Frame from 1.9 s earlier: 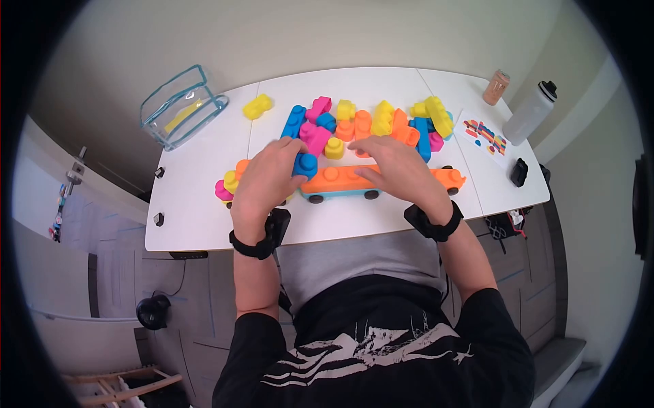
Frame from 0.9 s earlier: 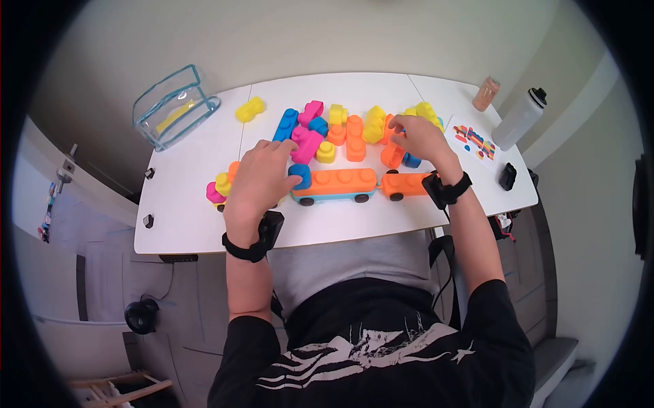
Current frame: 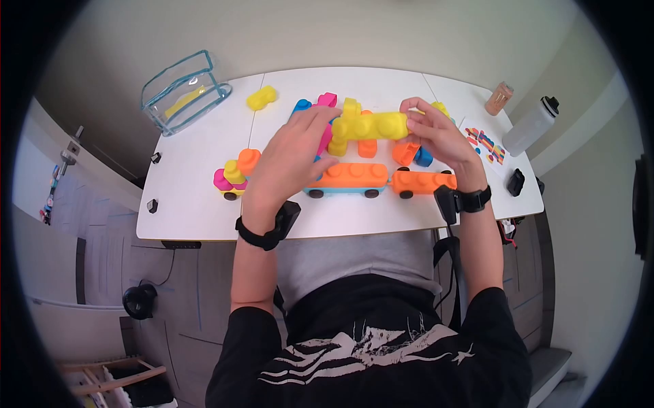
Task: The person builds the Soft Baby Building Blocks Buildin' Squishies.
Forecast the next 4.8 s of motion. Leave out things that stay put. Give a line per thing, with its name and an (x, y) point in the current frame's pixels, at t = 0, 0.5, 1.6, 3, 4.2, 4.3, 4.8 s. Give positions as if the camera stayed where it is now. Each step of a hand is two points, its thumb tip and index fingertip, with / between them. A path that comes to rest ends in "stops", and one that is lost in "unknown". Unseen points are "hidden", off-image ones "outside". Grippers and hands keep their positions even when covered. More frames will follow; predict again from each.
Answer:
long yellow block: (371, 125) (363, 162) (355, 165) (349, 172) stops
pink two-stud block: (325, 138) (325, 138) (325, 138) (323, 143) (373, 155) (376, 152) (379, 155)
left hand: (335, 151)/(340, 112) (339, 173)/(346, 149) (325, 173)/(329, 152) (289, 148)/(287, 130) (303, 153)/(305, 141) (298, 148)/(300, 133) (299, 89)/(300, 87)
right hand: (405, 118)/(397, 111) (387, 173)/(384, 152) (382, 174)/(379, 155) (336, 148)/(322, 136) (382, 168)/(376, 147) (385, 165)/(378, 143) (388, 165)/(381, 145)

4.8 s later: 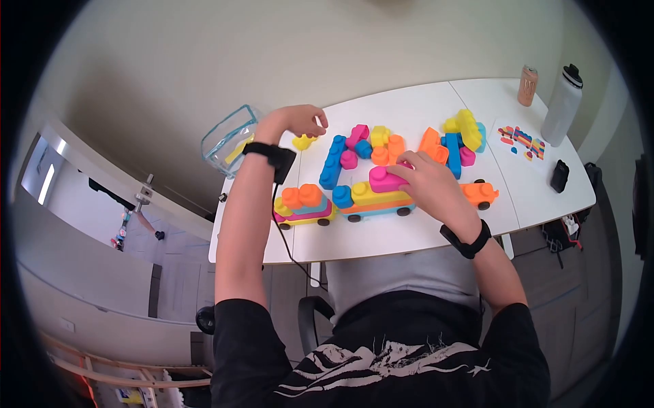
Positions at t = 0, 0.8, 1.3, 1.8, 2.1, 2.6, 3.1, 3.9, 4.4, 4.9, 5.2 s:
pink two-stud block: (388, 180) (395, 177) (390, 180) (388, 182) (387, 183) (385, 183) (372, 189) stops
pink two-stud block: (358, 135) (361, 132) (358, 103) (341, 171) (348, 185) (347, 190) (337, 190) stops
long blue four-stud block: (333, 162) (333, 162) (333, 162) (333, 162) (333, 162) (333, 162) (333, 162) (333, 162) (331, 173) (312, 145) (331, 173)
left hand: (321, 132)/(324, 129) (359, 141)/(361, 141) (354, 110)/(362, 99) (325, 182)/(341, 153) (332, 203)/(352, 170) (334, 211)/(354, 176) (329, 201)/(337, 176) (294, 178)/(287, 159) (266, 183)/(258, 167) (276, 182)/(266, 161) (312, 191)/(302, 159)
right hand: (403, 186)/(391, 169) (410, 186)/(397, 164) (405, 186)/(390, 170) (404, 189)/(390, 172) (403, 189)/(388, 173) (401, 191)/(388, 173) (440, 166)/(435, 150) (353, 143)/(344, 138) (337, 164)/(327, 165) (321, 138)/(312, 133) (337, 170)/(329, 162)

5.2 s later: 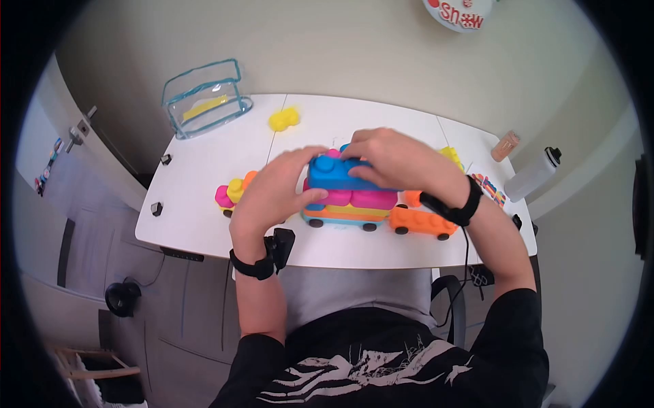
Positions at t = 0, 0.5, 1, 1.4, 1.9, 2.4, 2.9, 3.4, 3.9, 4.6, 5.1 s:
small blue block: (315, 207) (315, 207) (315, 207) (315, 207) (315, 207) (315, 207) (315, 207) (292, 205) stops
long yellow block: (357, 210) (357, 210) (357, 210) (357, 210) (357, 210) (357, 210) (357, 210) (329, 210) (336, 211) stops
pink two-stud block: (374, 199) (374, 199) (374, 199) (374, 199) (374, 199) (374, 199) (374, 199) (345, 203) (351, 204) stops
pink two-stud block: (330, 197) (330, 197) (330, 197) (330, 197) (330, 197) (330, 197) (330, 197) (303, 199) stops
long blue four-stud block: (349, 173) (360, 183) (359, 182) (357, 180) (358, 181) (357, 184) (362, 186) (331, 183) stops
orange wheeled train car: (422, 222) (422, 222) (422, 222) (422, 222) (422, 222) (422, 222) (422, 222) (415, 223) (384, 221) stops
light blue train car with orange top: (345, 219) (345, 219) (345, 219) (345, 219) (345, 219) (345, 219) (345, 219) (319, 219) (325, 219) stops
yellow train car with stacked blocks: (234, 194) (234, 194) (234, 194) (234, 194) (234, 194) (234, 194) (234, 194) (253, 202) stops
left hand: (322, 187)/(323, 145) (320, 194)/(325, 164) (315, 190)/(320, 162) (310, 187)/(315, 162) (317, 192)/(315, 164) (315, 193)/(317, 165) (291, 191)/(305, 156) (263, 183)/(277, 170) (261, 182)/(264, 163) (266, 188)/(269, 167) (271, 191)/(273, 168)
right hand: (357, 171)/(348, 159) (384, 196)/(381, 166) (381, 195)/(379, 167) (378, 192)/(380, 164) (378, 195)/(383, 172) (378, 199)/(384, 177) (386, 202)/(390, 180) (349, 201)/(353, 172) (437, 176)/(437, 166) (415, 172)/(405, 166) (368, 159)/(364, 156)

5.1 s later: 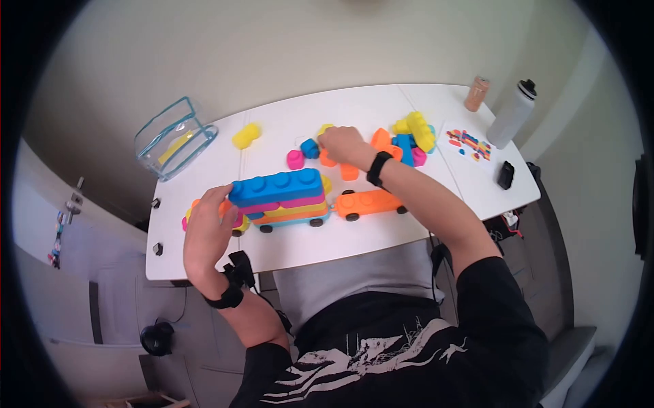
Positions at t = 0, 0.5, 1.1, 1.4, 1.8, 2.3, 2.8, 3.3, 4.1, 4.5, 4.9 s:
long yellow block: (295, 210) (295, 210) (295, 210) (295, 210) (295, 210) (295, 210) (296, 210) (267, 218) stops
pink two-stud block: (259, 208) (259, 208) (259, 208) (259, 208) (259, 208) (259, 208) (254, 208) (237, 210) stops
long blue four-stud block: (276, 188) (276, 188) (276, 188) (276, 188) (276, 188) (276, 188) (269, 188) (253, 191) stops
small orange block: (327, 156) (313, 130) (221, 174) (231, 179) (235, 185) (227, 187) (230, 187) (214, 188) stops
blue three-stud block: (406, 150) (406, 150) (406, 150) (406, 150) (406, 150) (406, 150) (406, 150) (407, 155) (402, 146) (418, 145) (361, 180)
light blue train car with orange top: (290, 219) (290, 219) (290, 219) (290, 219) (290, 219) (290, 219) (288, 219) (254, 226) stops
yellow train car with stacked blocks: (217, 220) (217, 220) (217, 220) (217, 220) (217, 220) (217, 220) (238, 223) (209, 221) stops
left hand: (233, 209)/(230, 188) (251, 192)/(239, 162) (223, 186)/(212, 157) (234, 192)/(223, 165) (235, 200)/(228, 171) (214, 201)/(207, 154) (236, 200)/(222, 162) (231, 194)/(219, 162) (255, 190)/(249, 164) (256, 194)/(248, 169) (286, 197)/(283, 174)
right hand: (329, 149)/(326, 147) (325, 133)/(321, 117) (327, 183)/(317, 162) (331, 194)/(321, 170) (331, 201)/(318, 171) (371, 201)/(364, 172) (382, 207)/(377, 189) (410, 176)/(408, 163) (404, 165)/(402, 158) (437, 161)/(429, 147) (389, 189)/(378, 176)

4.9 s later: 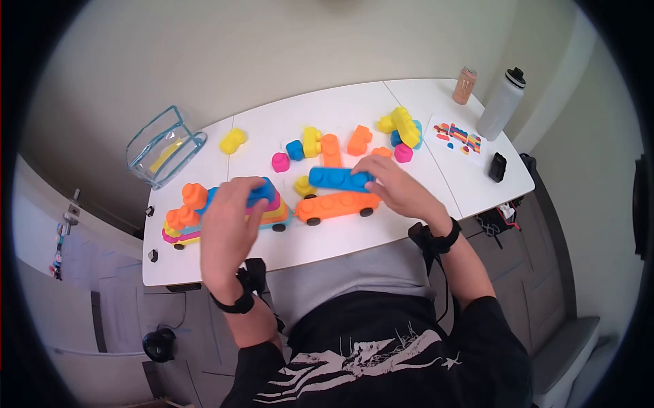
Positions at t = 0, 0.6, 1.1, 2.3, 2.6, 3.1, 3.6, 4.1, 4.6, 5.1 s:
blue three-stud block: (341, 180) (324, 197) (326, 198) stops
small yellow block: (304, 186) (304, 186) (304, 186) (304, 186) (304, 186) (312, 176) (366, 189) (366, 196) stops
left hand: (263, 200)/(258, 178) (280, 214)/(301, 192) (285, 212)/(300, 195) (303, 219)/(302, 202) (305, 227)/(304, 207) (304, 228)/(302, 206) (311, 232)/(309, 202) (307, 239)/(311, 205) (307, 234)/(305, 212) (296, 231)/(293, 216)
right hand: (370, 187)/(357, 174) (354, 194)/(339, 185) (353, 192)/(340, 187) (347, 187)/(331, 178) (306, 182)/(288, 175) (315, 177)/(306, 170) (373, 188)/(367, 177) (367, 198)/(360, 188) (382, 154)/(378, 137) (387, 158)/(378, 151)

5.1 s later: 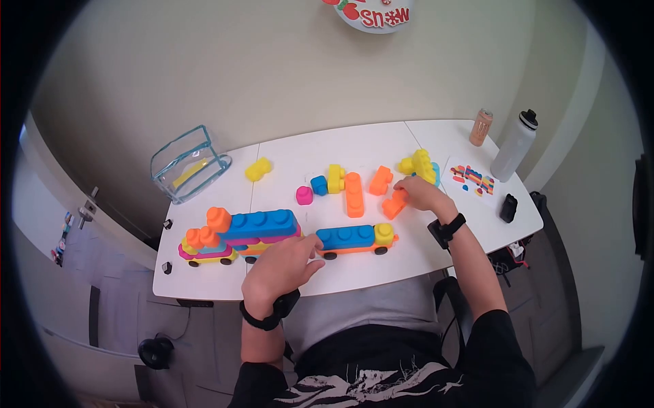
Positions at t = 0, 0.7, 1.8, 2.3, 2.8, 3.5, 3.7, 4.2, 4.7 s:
orange two-stud block: (395, 203) (392, 214) (338, 231) (341, 232) (340, 232) (338, 233) (338, 233) (339, 233) (332, 232)
orange two-stud block: (380, 181) (380, 181) (380, 181) (378, 180) (375, 167) (369, 229) (367, 231) (374, 230) (374, 230)
left hand: (319, 263)/(317, 249) (338, 250)/(334, 232) (333, 241)/(337, 222) (341, 246)/(344, 213) (329, 243)/(334, 228) (331, 254)/(335, 233) (331, 254)/(334, 233) (332, 257)/(334, 233) (328, 263)/(328, 235)
right hand: (405, 199)/(397, 191) (402, 225)/(408, 200) (386, 235)/(378, 226) (381, 190)/(385, 176) (383, 175)/(384, 165) (359, 219)/(370, 209) (354, 222)/(365, 213) (355, 215)/(367, 206) (340, 186)/(334, 168)

